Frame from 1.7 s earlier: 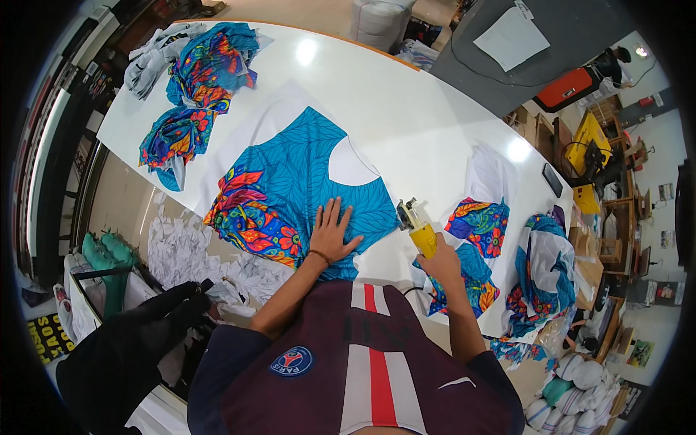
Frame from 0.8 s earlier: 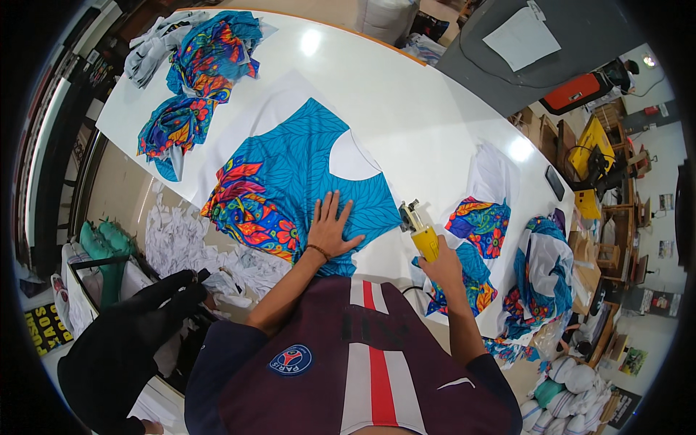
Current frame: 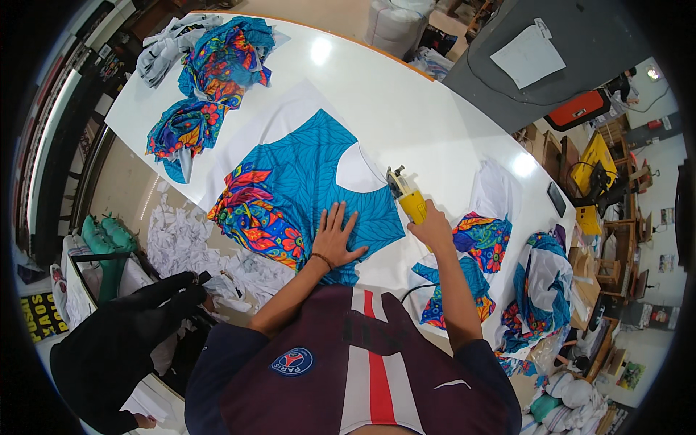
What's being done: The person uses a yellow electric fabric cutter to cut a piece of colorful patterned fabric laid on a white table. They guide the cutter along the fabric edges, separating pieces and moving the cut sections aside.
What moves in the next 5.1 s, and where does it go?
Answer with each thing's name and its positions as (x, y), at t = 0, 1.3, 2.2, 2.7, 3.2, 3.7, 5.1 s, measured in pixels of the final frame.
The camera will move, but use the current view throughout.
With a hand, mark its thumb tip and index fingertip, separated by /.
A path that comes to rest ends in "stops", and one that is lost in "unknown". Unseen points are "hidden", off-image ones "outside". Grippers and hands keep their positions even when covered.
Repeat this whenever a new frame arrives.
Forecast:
yellow electric fabric cutter: (410, 202) (505, 221) (511, 232) (511, 232) (511, 232) (511, 232) (466, 260)
teal floral shirt front panel: (304, 194) (300, 188) (291, 193) (378, 229) (403, 167) (374, 139) (343, 161)
left hand: (365, 248)/(355, 212) (409, 231)/(406, 221) (354, 263)/(341, 240) (305, 186)/(306, 177) (302, 48)/(314, 37) (213, 98)/(217, 75) unknown
right hand: (409, 227)/(426, 208) (494, 230)/(506, 231) (367, 236)/(371, 232) (477, 277)/(480, 262) (537, 176)/(533, 160) (502, 263)/(506, 243) (463, 284)/(477, 264)

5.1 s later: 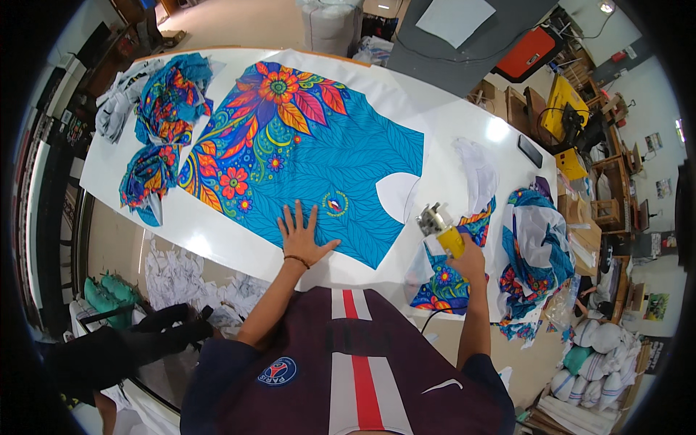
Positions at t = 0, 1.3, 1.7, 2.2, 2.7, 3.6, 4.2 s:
yellow electric fabric cutter: (446, 236) (429, 242) (420, 237) (410, 229) (401, 213) (428, 241) (440, 256)
teal floral shirt front panel: (304, 161) (304, 161) (304, 161) (304, 161) (304, 161) (301, 184) (298, 196)
right hand: (448, 261)/(459, 237) (432, 258)/(438, 234) (423, 255)/(430, 228) (410, 249)/(423, 228) (396, 235)/(413, 220) (431, 264)/(440, 239) (439, 280)/(454, 262)

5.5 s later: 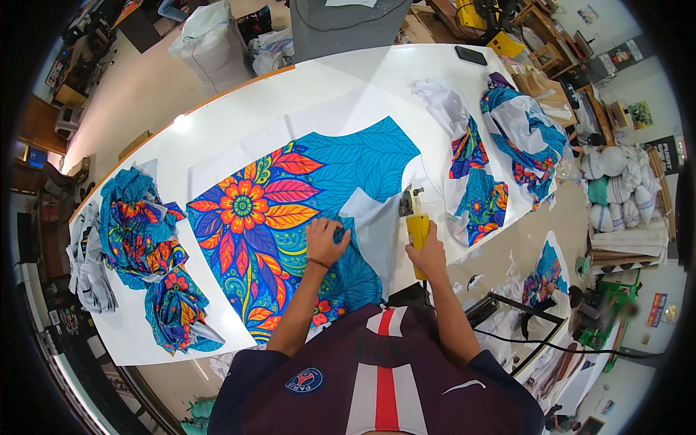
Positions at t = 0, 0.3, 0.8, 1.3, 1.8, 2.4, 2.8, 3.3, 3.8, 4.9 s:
yellow electric fabric cutter: (416, 225) (417, 217) (419, 202) (421, 181) (432, 170) (438, 207) (438, 252) (422, 221) (416, 206) (411, 168)
teal floral shirt front panel: (301, 223) (300, 221) (301, 220) (300, 221) (298, 223) (291, 229) (273, 234) (275, 236) (279, 234) (272, 232)
left hand: (347, 232)/(340, 229) (349, 232)/(341, 229) (350, 232)/(343, 229) (350, 231)/(344, 229) (348, 232)/(340, 224) (276, 287)/(238, 250) (241, 269)/(213, 223) (353, 259)/(344, 240) (353, 260)/(347, 242) (384, 231)/(370, 209)
right hand: (409, 247)/(430, 222) (409, 240)/(431, 215) (409, 223)/(431, 204) (406, 198)/(431, 188) (414, 176)/(438, 178) (428, 225)/(444, 211) (435, 274)/(448, 252) (423, 242)/(433, 217) (418, 227)/(426, 203) (419, 190)/(421, 167)

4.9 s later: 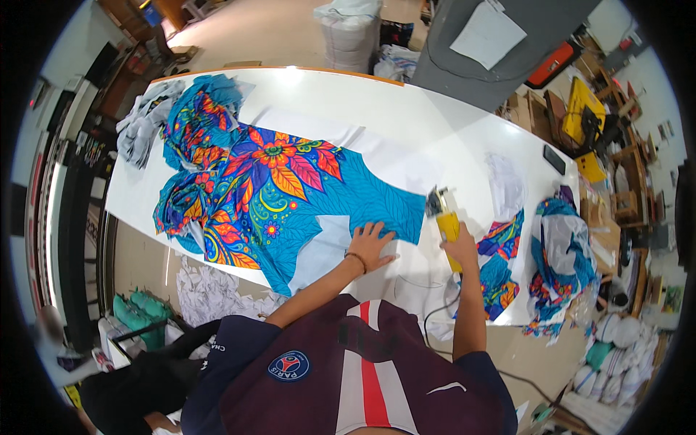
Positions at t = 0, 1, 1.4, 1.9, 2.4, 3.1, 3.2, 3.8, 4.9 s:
yellow electric fabric cutter: (447, 222) (451, 236) (476, 241) (484, 266) (495, 268) (484, 252) (484, 250) (476, 243) (441, 208)
teal floral shirt front panel: (304, 198) (308, 231) (317, 225) (340, 212) (341, 218) (342, 224) (341, 223) (337, 221) (333, 220)
left hand: (392, 258)/(393, 233) (299, 210)/(275, 199) (314, 148)/(279, 145) (390, 244)/(364, 213) (387, 282)/(376, 257) (418, 292)/(421, 280) (417, 291)/(420, 279) (417, 290)/(420, 278) (425, 289)/(425, 277)
right hand: (442, 244)/(456, 227) (455, 257)/(458, 240) (472, 260)/(478, 248) (480, 286)/(488, 269) (492, 289)/(502, 270) (492, 271)/(494, 242) (492, 269)/(493, 241) (484, 261)/(484, 232) (441, 230)/(452, 212)

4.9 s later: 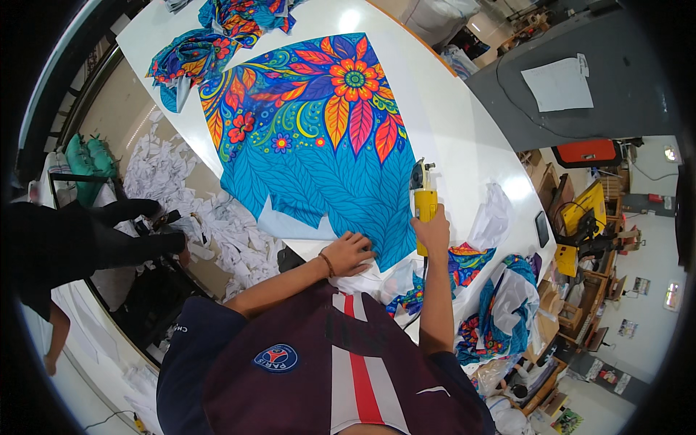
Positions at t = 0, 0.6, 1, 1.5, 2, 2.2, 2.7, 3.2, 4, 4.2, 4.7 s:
yellow electric fabric cutter: (425, 200) (433, 195) (425, 234) (424, 207) (417, 155) (414, 131) (398, 66) (407, 87) (463, 314) (451, 328) (445, 321)
teal floral shirt front panel: (321, 147) (322, 149) (312, 158) (312, 158) (310, 161) (311, 161) (308, 153) (302, 139) outside stops
long white fabric offcut: hidden hidden hidden hidden hidden hidden (402, 138) (402, 138) (436, 201) (418, 214) hidden
left hand: (368, 267)/(374, 255) (363, 267)/(370, 247) (346, 283)/(349, 266) (346, 266)/(350, 256) (348, 264)/(350, 253) (349, 261)/(351, 252) (341, 217)/(343, 200) (303, 145)/(291, 135) (399, 209)/(414, 182) (364, 227)/(376, 222) (355, 261)/(368, 250)
right hand: (415, 220)/(433, 210) (419, 212)/(438, 203) (418, 255)/(435, 237) (419, 230)/(435, 212) (412, 177)/(428, 163) (408, 151)/(425, 136) (393, 84)/(407, 76) (400, 106)/(410, 97) (444, 320)/(454, 316) (434, 333)/(443, 329) (430, 326)/(436, 323)

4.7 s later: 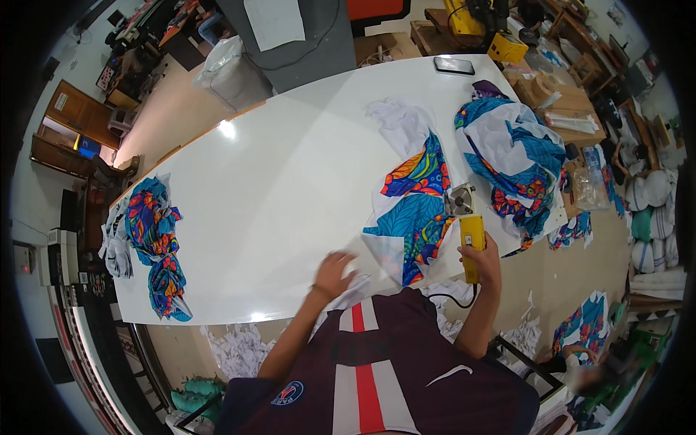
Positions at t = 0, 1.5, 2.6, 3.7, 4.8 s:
yellow electric fabric cutter: (471, 228) (452, 225) (372, 134) (433, 261) (419, 245)
white fabric with two floral sleeve prints: (411, 198) (333, 241) (304, 226) (319, 223) (307, 218)
left hand: (358, 275)/(357, 258) (363, 210)/(351, 187) (290, 252)/(266, 236) (308, 302)/(274, 281) (292, 293)/(263, 279)
right hand: (461, 248)/(469, 237) (445, 244)/(455, 237) (372, 149)/(379, 146) (428, 280)/(444, 265) (411, 267)/(430, 251)

